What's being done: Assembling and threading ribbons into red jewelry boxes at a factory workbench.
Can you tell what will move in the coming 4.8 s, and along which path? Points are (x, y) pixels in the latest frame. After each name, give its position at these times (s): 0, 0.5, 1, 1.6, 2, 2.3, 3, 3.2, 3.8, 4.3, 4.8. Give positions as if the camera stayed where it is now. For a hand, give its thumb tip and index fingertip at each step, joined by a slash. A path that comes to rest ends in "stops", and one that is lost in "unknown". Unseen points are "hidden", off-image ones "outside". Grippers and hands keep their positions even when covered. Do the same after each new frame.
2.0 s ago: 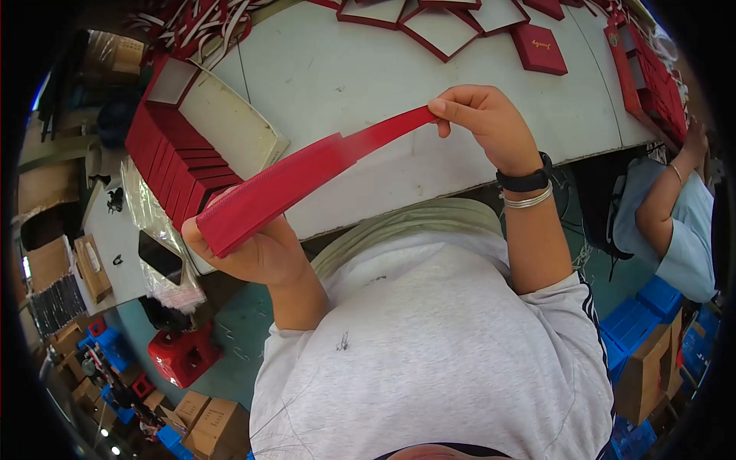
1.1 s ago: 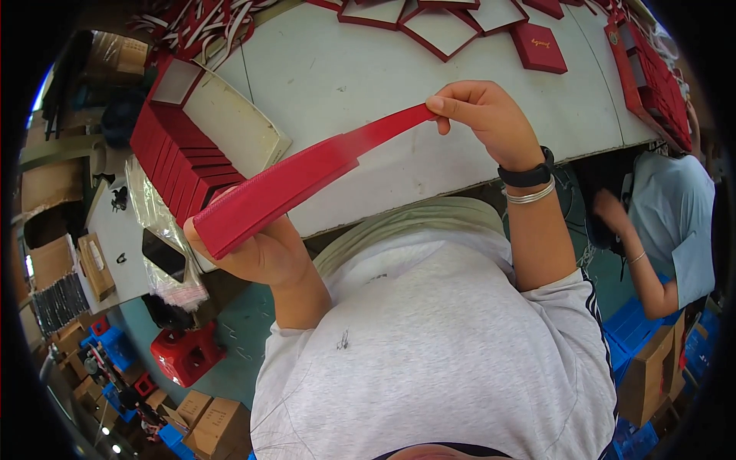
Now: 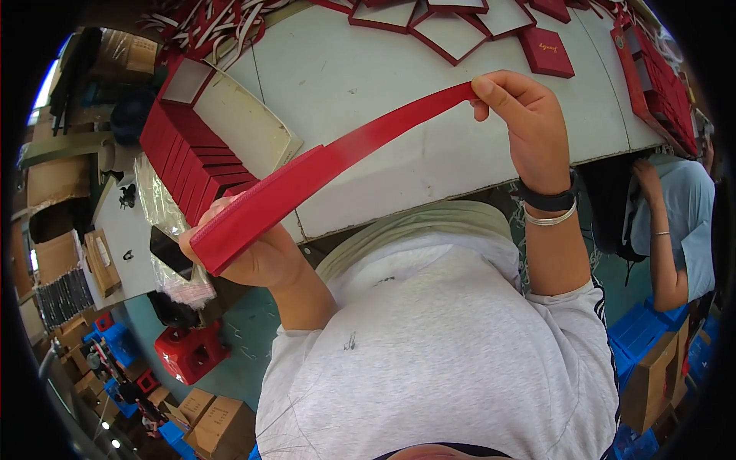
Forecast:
red jewelry box lid: (259, 209) (251, 207) (261, 209) (260, 209) (248, 185) (251, 149) (328, 151) (373, 184) (388, 170) (384, 175) (384, 156)
red ribbon strip: (374, 132) (357, 140) (363, 135) (353, 147) (335, 149) (307, 150) (394, 155) (417, 186) (435, 177) (429, 162) (442, 157)
left hand: (200, 257)/(203, 225) (210, 258)/(202, 219) (209, 257)/(204, 221) (216, 247)/(207, 216) (221, 210)/(200, 182) (235, 165)/(241, 143) (353, 169)/(310, 138) (364, 196)/(305, 156) (349, 194)/(362, 166) (341, 195)/(353, 168) (351, 178)/(365, 156)
right hand: (478, 84)/(465, 89) (438, 100)/(430, 108) (443, 93)/(434, 100) (416, 115)/(412, 124) (367, 163)/(365, 173) (349, 176)/(346, 189) (459, 152)/(447, 136) (490, 154)/(483, 142) (513, 150)/(516, 147) (489, 118)/(486, 120) (520, 140)/(525, 144)

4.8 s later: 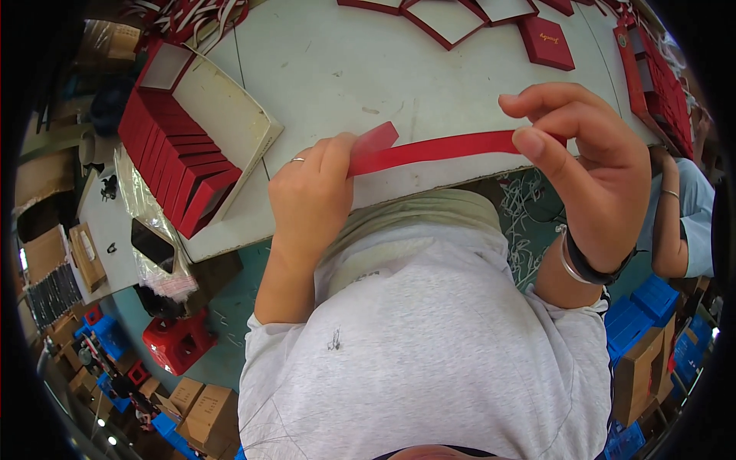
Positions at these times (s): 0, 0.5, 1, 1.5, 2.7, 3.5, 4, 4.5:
red jewelry box lid: (370, 144) (370, 149) (367, 149) (363, 154) (335, 158) (321, 171) (299, 195) (297, 185)
red ribbon strip: (435, 148) (435, 117) (427, 118) (410, 131) (345, 150) (326, 166) (341, 165) (331, 190)
left hand: (335, 166)/(350, 143) (339, 164)/(349, 142) (337, 161)/(349, 135) (328, 167)/(344, 144) (300, 176)/(308, 152) (292, 184)/(292, 174) (267, 205)/(261, 193) (263, 185)/(283, 177)
right hand: (524, 137)/(529, 141) (513, 83)/(512, 85) (494, 76)/(493, 79) (467, 97)/(463, 101) unknown

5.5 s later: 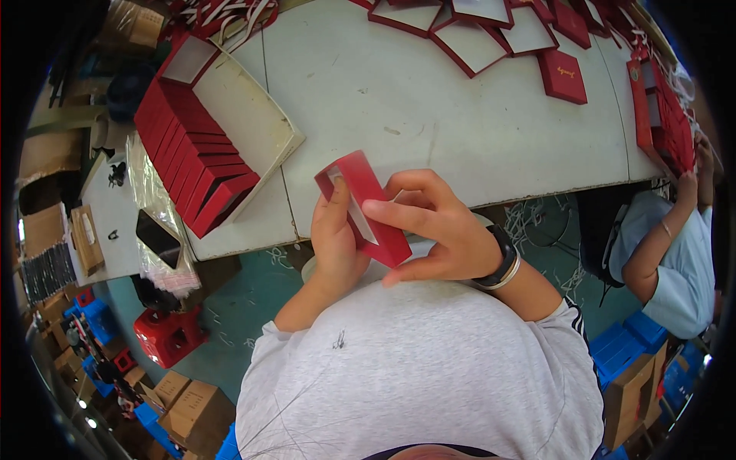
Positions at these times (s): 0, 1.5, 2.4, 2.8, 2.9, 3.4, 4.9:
red jewelry box lid: (363, 207) (204, 64) (163, 66) (156, 81) (161, 80) (157, 79) (159, 70)
red ribbon strip: (374, 207) (236, 51) (188, 58) hidden hidden hidden hidden
left hand: (342, 183)/(356, 179) (337, 206)/(335, 192) (337, 217)/(326, 215) (336, 218)/(327, 217) (335, 218)/(327, 217) (336, 219)/(327, 217) (338, 220)/(335, 220)
right hand: (395, 285)/(372, 201) (268, 32)/(237, 19) (207, 46)/(185, 36) (192, 72)/(170, 58) (194, 70)/(176, 59) (194, 70)/(169, 62) (174, 90)/(178, 52)

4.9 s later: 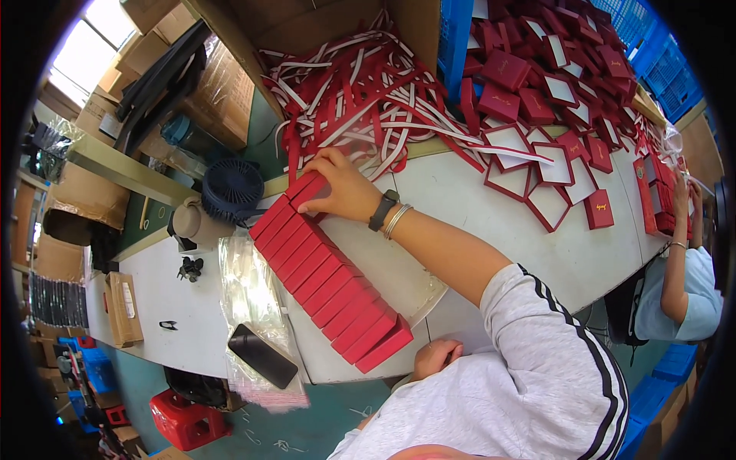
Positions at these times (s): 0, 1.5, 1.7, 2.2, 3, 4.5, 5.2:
red jewelry box lid: (549, 207) (538, 267) (525, 283) (513, 342) (474, 307) (500, 336) (507, 337)
red ribbon strip: hidden hidden hidden hidden (527, 280) (563, 302) (557, 305)
left hand: (463, 347)/(459, 347) (477, 329)/(478, 329) (474, 331)/(476, 327) (507, 351)/(502, 343) (495, 322)/(490, 305) (507, 353)/(506, 343) (512, 351)/(512, 346)
right hand: (304, 213)/(307, 170) (570, 257)/(545, 255) (558, 267)/(539, 266) (513, 336)/(509, 331) (543, 253)/(539, 248) (539, 344)/(533, 349) (531, 350)/(536, 344)

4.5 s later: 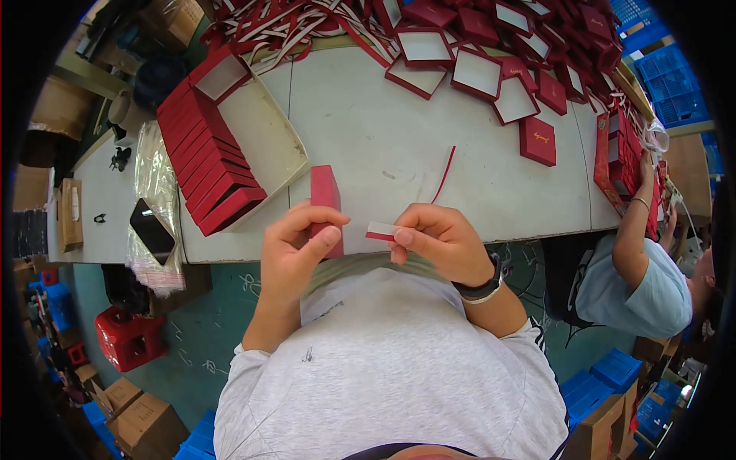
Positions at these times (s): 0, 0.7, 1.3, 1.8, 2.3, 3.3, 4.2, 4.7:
red jewelry box lid: (325, 205) (340, 211) (306, 179) (282, 135) (261, 210) (304, 205) (318, 216) (315, 213)
red ribbon strip: (437, 193) (427, 194) (433, 228) (372, 232) (319, 283) (342, 244) (350, 253) (342, 239)
left hand: (347, 241)/(348, 228) (361, 243)/(359, 235) (335, 208)/(337, 198) (314, 197)/(313, 192) (283, 264)/(274, 245) (315, 246)/(303, 210) (274, 221)/(259, 198) (290, 222)/(279, 197)
right hand: (393, 240)/(390, 249) (386, 248)/(382, 234) (582, 288)/(580, 286) (490, 322)/(487, 319) (350, 294)/(348, 285) (355, 248)/(369, 250) (350, 264)/(360, 256) (354, 249)/(365, 247)

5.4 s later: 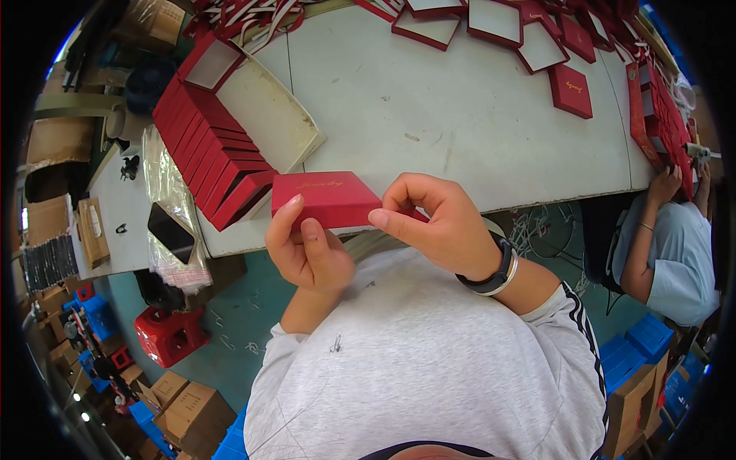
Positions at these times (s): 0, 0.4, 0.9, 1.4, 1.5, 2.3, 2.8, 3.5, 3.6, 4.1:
red jewelry box lid: (325, 199) (300, 213) (239, 213) (187, 240) (200, 237) (231, 189) (266, 164) (219, 187) (228, 184) (267, 163)
red ribbon strip: (359, 215) (379, 218) (340, 222) (335, 257) (350, 250) (404, 215) (407, 186) (404, 199) (399, 185) (392, 157)
left hand: (304, 227)/(288, 203) (314, 234)/(261, 252) (222, 244)/(187, 255) (163, 297)/(142, 287) (174, 293)/(149, 279) (223, 210)/(190, 229) (230, 198)/(215, 199) (206, 229)/(187, 239) (209, 228)/(193, 239) (222, 217)/(218, 216)
right hand: (374, 221)/(390, 221) (366, 236)/(378, 221) (369, 241)/(361, 222) (425, 234)/(409, 224) (438, 220)/(422, 208) (546, 231)/(541, 218) (526, 185)/(534, 143) (529, 199)/(548, 165) (525, 174)/(542, 145) (483, 123)/(494, 106)

